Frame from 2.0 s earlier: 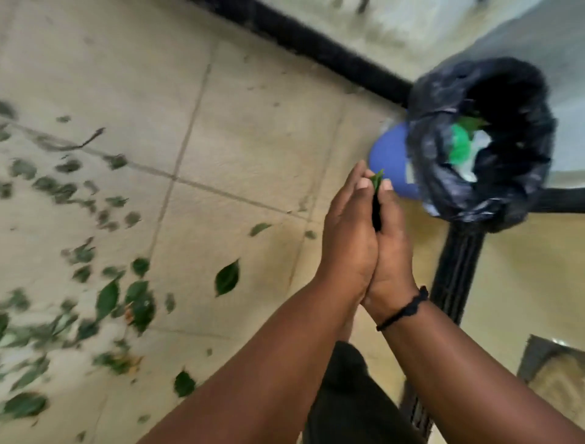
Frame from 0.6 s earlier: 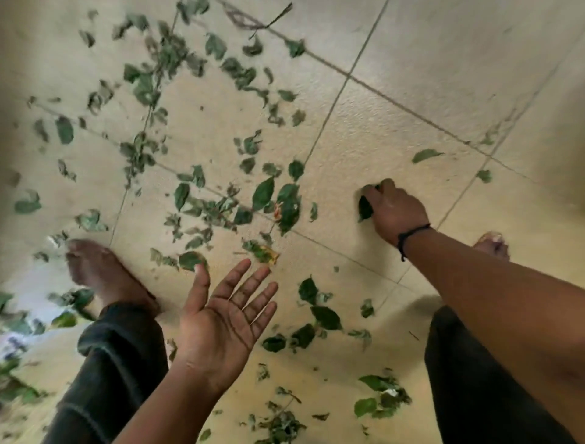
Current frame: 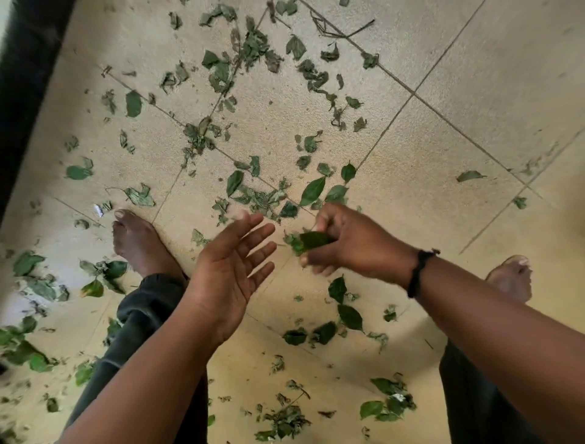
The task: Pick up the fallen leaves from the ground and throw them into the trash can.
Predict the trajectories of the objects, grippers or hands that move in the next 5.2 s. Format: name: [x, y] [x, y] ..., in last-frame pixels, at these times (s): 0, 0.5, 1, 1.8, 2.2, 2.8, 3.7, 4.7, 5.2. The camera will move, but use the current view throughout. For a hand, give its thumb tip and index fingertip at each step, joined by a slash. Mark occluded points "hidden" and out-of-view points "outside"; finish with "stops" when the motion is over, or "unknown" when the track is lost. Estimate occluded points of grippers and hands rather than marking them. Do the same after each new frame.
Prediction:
bunch of green leaves: [314, 240] [204, 209] [220, 211] [244, 212] [244, 211] [247, 211] [248, 208] [256, 231] [234, 212]
orange-edged green leaf: [335, 214] [330, 215] [326, 215] [335, 188] [338, 201] [331, 197] [327, 178] [245, 221] [219, 199]
left hand: [254, 214]/[268, 214] [181, 197]/[178, 191] [206, 187]/[214, 175] [226, 188]/[246, 179] [226, 187]/[244, 178] [231, 186]/[250, 178] [230, 184]/[248, 176] [226, 166]/[249, 194] [198, 155]/[220, 174]
right hand: [303, 262]/[316, 236] [265, 164]/[280, 173] [329, 207]/[345, 201] [339, 194]/[347, 172] [350, 201]/[344, 196] [338, 197]/[336, 195] [328, 176]/[332, 180] [366, 155]/[362, 155] [342, 171]/[344, 169]

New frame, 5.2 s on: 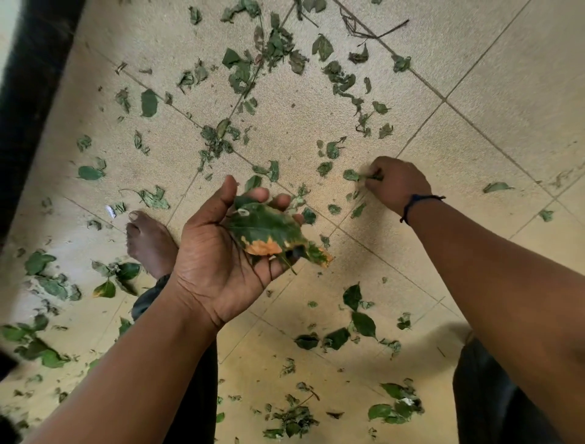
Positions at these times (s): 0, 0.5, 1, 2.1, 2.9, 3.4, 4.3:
bunch of green leaves: [265, 231] [221, 222] [233, 239] [210, 431] outside outside outside
orange-edged green leaf: [263, 231] [218, 227] [234, 242] [206, 434] outside outside outside
small round green leaf: [375, 175] [208, 211] [223, 219] [199, 415] outside outside [299, 435]
few dark green leaves: [336, 339] [336, 339] [336, 339] [336, 339] [341, 341] [340, 347] [353, 340]
left hand: [235, 176]/[262, 201] [197, 174]/[249, 187] [198, 186]/[240, 205] [200, 384]/[230, 426] [270, 418]/outside [286, 425]/outside [307, 411]/[322, 432]
right hand: [367, 180]/[369, 178] [207, 239]/[219, 240] [350, 168]/[352, 182] [290, 430]/[290, 432] [332, 343]/[345, 347] [339, 349]/[342, 362] [353, 334]/[359, 335]

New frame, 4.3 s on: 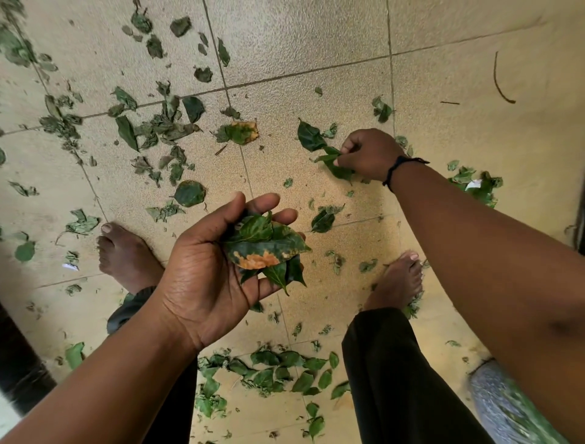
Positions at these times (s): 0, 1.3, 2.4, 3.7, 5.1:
bunch of green leaves: [265, 247] [240, 244] [235, 240] [476, 210] [450, 217]
orange-edged green leaf: [265, 250] [240, 247] [236, 243] hidden hidden
small round green leaf: [257, 228] [230, 226] [225, 223] hidden hidden
few dark green leaves: [336, 163] [307, 170] [310, 199] hidden hidden
sprig of green leaves: [480, 198] [480, 198] [480, 198] [494, 198] [541, 210]
left hand: [245, 201]/[281, 206] [221, 199]/[257, 203] [216, 197]/[247, 201] [472, 166]/[520, 179] [450, 182]/[482, 193]
right hand: [336, 161]/[342, 157] [307, 177]/[316, 171] [304, 195]/[301, 179] [497, 223]/[495, 216] [570, 194]/[567, 189]

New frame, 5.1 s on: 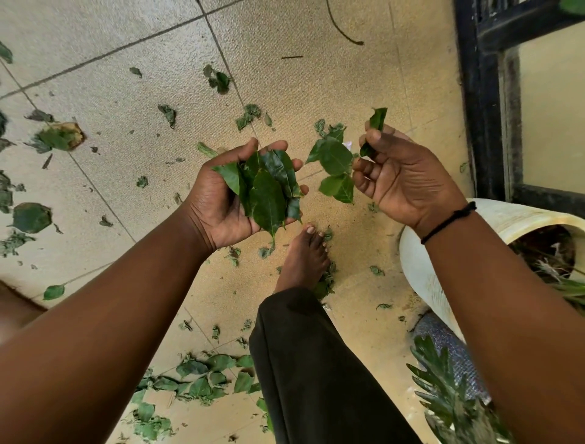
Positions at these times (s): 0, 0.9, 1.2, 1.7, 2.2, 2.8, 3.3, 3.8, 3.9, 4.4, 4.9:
bunch of green leaves: [265, 186] [244, 179] [238, 174] [249, 174] [238, 171] [222, 178] [226, 178] [171, 201] [135, 204] hidden outside
green leaves with white paper scrap: [338, 163] [338, 163] [341, 185] [321, 172] [305, 170] [337, 175] [332, 170] [163, 163] [51, 184] hidden hidden
left hand: [256, 147]/[286, 151] [225, 133]/[256, 135] [221, 129]/[253, 130] [238, 126]/[269, 131] [223, 125]/[255, 127] [204, 134]/[234, 138] [199, 136]/[228, 141] [100, 160]/[127, 157] [34, 162]/[74, 155] unknown
right hand: [370, 133]/[368, 128] [347, 143]/[343, 151] [340, 188]/[361, 185] [327, 176]/[327, 172] [315, 157]/[308, 144] [333, 182]/[337, 169] [340, 156]/[337, 149] [130, 170]/[151, 146] [23, 186]/[41, 153] unknown

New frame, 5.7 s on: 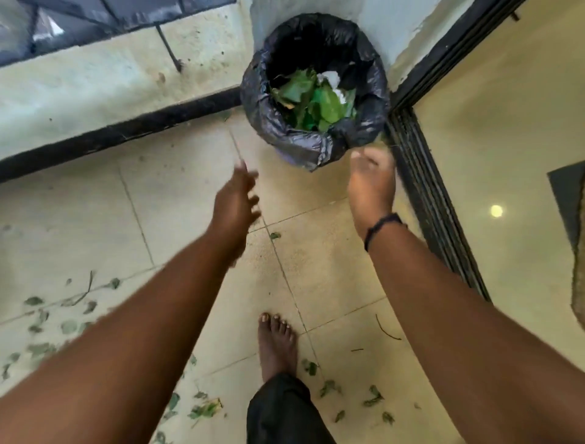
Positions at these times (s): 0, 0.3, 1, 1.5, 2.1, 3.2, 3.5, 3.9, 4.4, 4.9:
left hand: [240, 164]/[259, 173] [221, 394]/[216, 381] outside outside outside outside outside outside outside outside
right hand: [354, 152]/[358, 153] [241, 336]/[247, 314] outside outside outside outside outside outside outside outside

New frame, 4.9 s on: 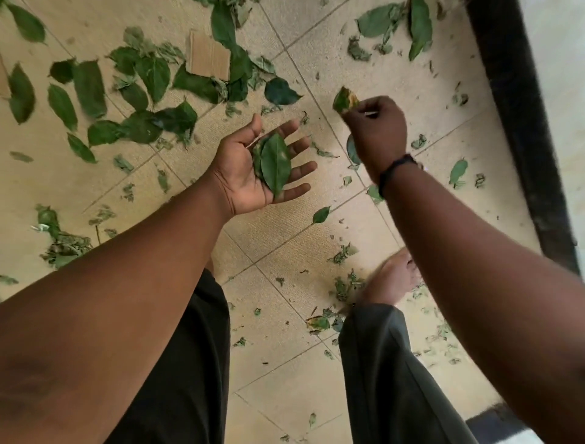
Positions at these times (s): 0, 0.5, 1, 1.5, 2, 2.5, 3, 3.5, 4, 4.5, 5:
small stack of green leaves: [271, 162] [258, 153] [268, 148] [262, 163] [231, 189] [221, 164] [219, 146] [240, 147] [251, 161] [232, 147] [208, 178]
pointed green leaf: [275, 164] [261, 154] [271, 152] [261, 165] [227, 196] [214, 170] hidden hidden hidden hidden hidden
yellow-green leaf: [345, 101] [331, 92] [287, 115] [277, 139] [247, 173] [240, 158] [228, 145] hidden hidden hidden hidden
dark green leaf: [281, 92] [281, 92] [281, 92] [281, 92] [276, 95] [264, 118] [269, 83] [234, 140] [251, 155] hidden hidden
dark oval leaf: [353, 150] [353, 150] [353, 150] [353, 150] [353, 150] [353, 150] [353, 150] [352, 146] [351, 141] [228, 143] [206, 178]
left hand: [256, 120]/[293, 130] [250, 122]/[277, 120] [272, 109]/[300, 120] [276, 126]/[280, 133] [248, 153]/[249, 164] [217, 133]/[231, 123] [199, 83]/[232, 101] [223, 89]/[257, 102] [246, 106]/[280, 121] [220, 96]/[249, 108] [198, 133]/[222, 147]
right hand: [343, 105]/[353, 110] [332, 99]/[336, 103] [343, 118]/[348, 131] [303, 105]/[304, 126] [274, 91]/[289, 81] [260, 116]/[270, 114] [272, 77]/[279, 77] [308, 103]/[311, 115] [349, 147]/[356, 144] [262, 111]/[287, 109] [318, 213]/[312, 200]

